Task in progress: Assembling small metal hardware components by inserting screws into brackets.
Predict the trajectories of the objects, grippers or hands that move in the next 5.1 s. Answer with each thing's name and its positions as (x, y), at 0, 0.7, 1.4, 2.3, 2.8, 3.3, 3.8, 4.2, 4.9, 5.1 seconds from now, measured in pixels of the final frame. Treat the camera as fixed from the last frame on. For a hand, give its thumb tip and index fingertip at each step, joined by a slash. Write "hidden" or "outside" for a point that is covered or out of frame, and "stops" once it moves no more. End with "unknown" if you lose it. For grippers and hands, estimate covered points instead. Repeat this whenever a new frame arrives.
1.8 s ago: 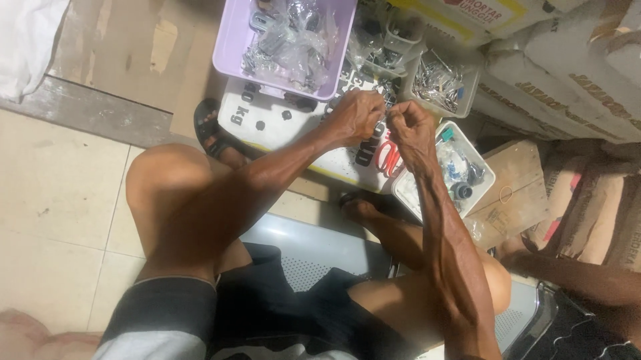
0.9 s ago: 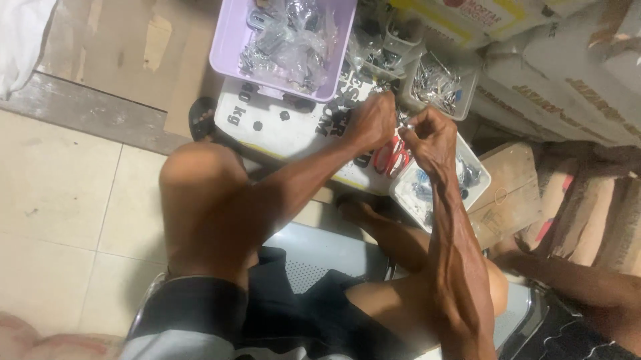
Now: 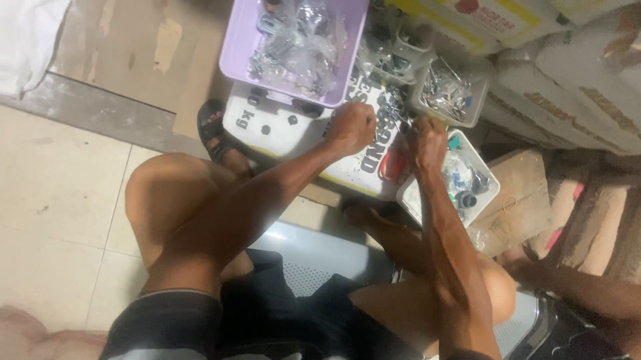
small metal screw: hidden hidden hidden hidden hidden (400, 118) (406, 119) (394, 122) (395, 134) hidden
left hand: (373, 122)/(372, 127) (392, 116)/(399, 114) (399, 108)/(400, 102) (382, 117)/(380, 123) (373, 115)/(373, 119) (386, 119)/(396, 108) (388, 118)/(386, 124) (384, 123)/(386, 129) (390, 122)/(386, 125) (375, 113)/(375, 115)
right hand: (417, 125)/(416, 124) (422, 117)/(426, 108) (415, 117)/(415, 109) (404, 130)/(405, 131) (407, 118)/(406, 119) (405, 122)/(407, 119) (412, 124)/(413, 116) (401, 127)/(400, 121) (397, 143)/(398, 139) (405, 145)/(410, 143)

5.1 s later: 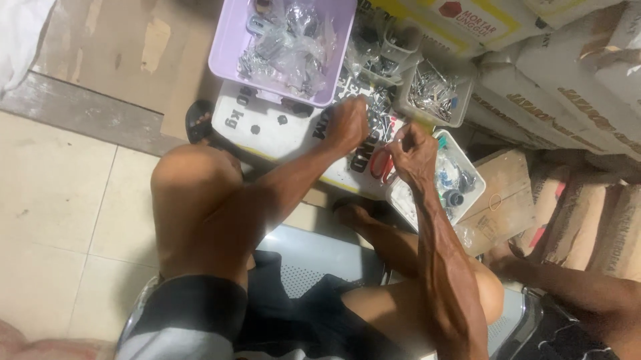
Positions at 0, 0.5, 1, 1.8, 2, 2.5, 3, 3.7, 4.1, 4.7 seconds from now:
left hand: (362, 113)/(363, 115) (358, 114)/(357, 121) (358, 118)/(358, 121) (392, 101)/(391, 100) (394, 96)/(390, 98) (398, 104)/(390, 107) (405, 99)/(397, 100) (393, 114)/(398, 119) (368, 126)/(367, 123) (352, 115)/(351, 120)
right hand: (392, 144)/(396, 142) (374, 119)/(380, 119) (369, 110)/(368, 105) (400, 116)/(402, 111) (399, 109)/(396, 110) (391, 114)/(389, 114) (400, 108)/(401, 118) (409, 116)/(407, 123) (432, 122)/(430, 124) (414, 128)/(415, 128)

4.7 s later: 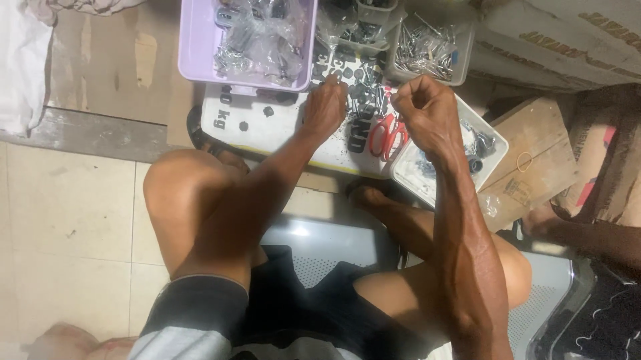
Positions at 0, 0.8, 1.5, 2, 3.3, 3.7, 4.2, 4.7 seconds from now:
small metal screw: hidden (378, 95) (383, 101) (361, 98) hidden hidden hidden hidden
left hand: (339, 93)/(340, 99) (338, 98)/(339, 105) (347, 90)/(347, 96) (347, 85)/(350, 81) (339, 97)/(347, 101) (339, 111)/(343, 105) (346, 105)/(346, 105) (344, 84)/(348, 85)
right hand: (397, 97)/(398, 97) (381, 106)/(378, 104) (386, 112)/(381, 108) (370, 103)/(362, 92) (361, 100)/(368, 99) (364, 117)/(364, 114) (370, 112)/(368, 103) (374, 103)/(372, 82)

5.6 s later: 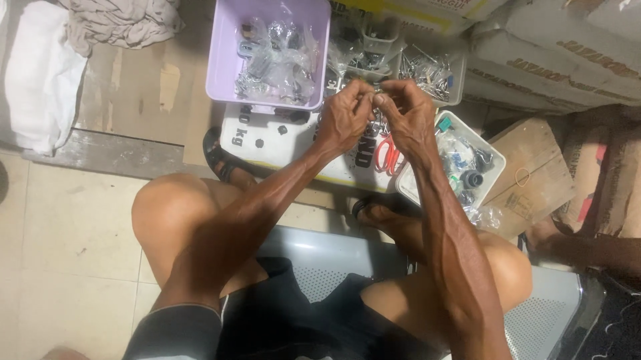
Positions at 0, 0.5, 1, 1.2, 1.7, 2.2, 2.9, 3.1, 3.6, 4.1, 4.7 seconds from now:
small metal screw: hidden hidden hidden (373, 116) (377, 97) (372, 96) (372, 94) (375, 93) hidden hidden hidden
small dark washer: hidden hidden hidden (357, 114) (361, 89) (362, 88) (368, 92) (371, 92) hidden hidden hidden
left hand: (366, 95)/(375, 98) (340, 130)/(343, 127) (348, 121)/(346, 125) (363, 118)/(366, 120) (355, 91)/(354, 78) (360, 86)/(357, 81) (363, 96)/(370, 94) (369, 96)/(376, 95) (349, 128)/(350, 128) (351, 127)/(351, 131) (360, 103)/(359, 97)
right hand: (375, 95)/(381, 85) (370, 123)/(377, 118) (367, 134)/(366, 134) (379, 118)/(376, 113) (382, 108)/(380, 91) (380, 105)/(374, 91) (378, 96)/(372, 90) (379, 97)/(377, 88) (377, 122)/(377, 117) (371, 135)/(371, 136) (380, 115)/(377, 104)

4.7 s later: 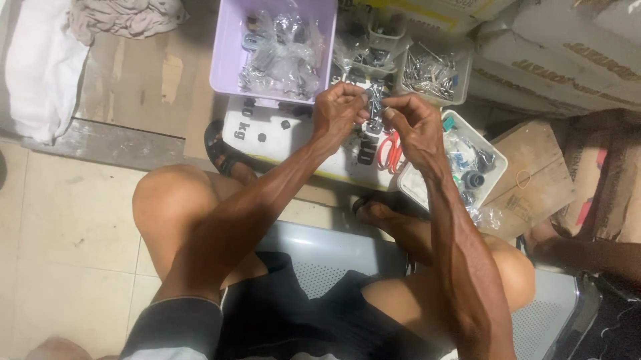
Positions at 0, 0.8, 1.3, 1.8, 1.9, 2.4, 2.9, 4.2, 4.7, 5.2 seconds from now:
small metal screw: hidden hidden hidden hidden hidden hidden hidden hidden (386, 115) (375, 101)
small dark washer: (366, 98) (380, 96) hidden hidden hidden hidden hidden hidden hidden hidden
left hand: (365, 99)/(364, 93) (376, 99)/(380, 95) (346, 131)/(348, 129) (353, 122)/(353, 128) (361, 118)/(361, 124) (365, 93)/(369, 94) (367, 88)/(370, 85) (356, 127)/(354, 128) (362, 114)/(364, 110) (362, 91)/(362, 84)
right hand: (385, 111)/(382, 100) (385, 99)/(387, 85) (372, 120)/(376, 116) (380, 133)/(379, 131) (378, 136)/(380, 131) (386, 111)/(385, 102) (386, 104)/(383, 98) (388, 130)/(386, 127) (390, 123)/(387, 114) (381, 108)/(375, 94)

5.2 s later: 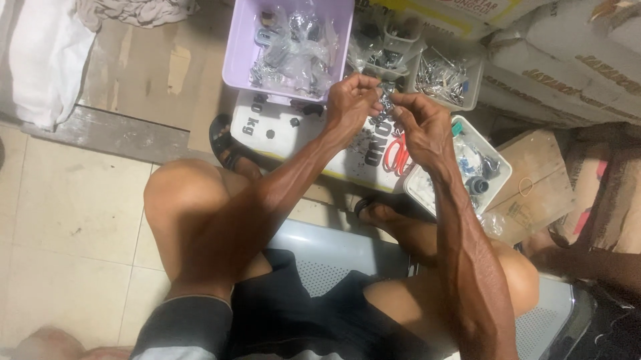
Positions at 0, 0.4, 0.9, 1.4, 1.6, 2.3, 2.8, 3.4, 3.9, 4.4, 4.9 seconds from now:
small metal screw: (391, 102) (393, 102) (394, 100) (404, 117) hidden hidden hidden hidden hidden hidden hidden
small dark washer: (379, 88) (384, 89) (391, 101) hidden hidden hidden hidden hidden hidden hidden hidden
small dark washer: hidden hidden hidden hidden hidden hidden (385, 92) (388, 92) (396, 102) hidden hidden
left hand: (377, 92)/(377, 84) (380, 91)/(384, 87) (384, 100)/(392, 95) (353, 130)/(353, 124) (357, 120)/(361, 107) (377, 118)/(379, 121) (385, 91)/(382, 85) (386, 92)/(389, 93) (393, 103)/(401, 100) (358, 124)/(358, 111) (353, 113)/(353, 113)
right hand: (396, 109)/(391, 95) (398, 106)/(394, 95) (395, 104)/(402, 83) (400, 119)/(403, 113) (405, 136)/(405, 127) (401, 133)/(402, 133) (409, 112)/(407, 101) (409, 106)/(405, 106) (399, 104)/(405, 97) (388, 134)/(395, 130) (397, 141)/(396, 136)

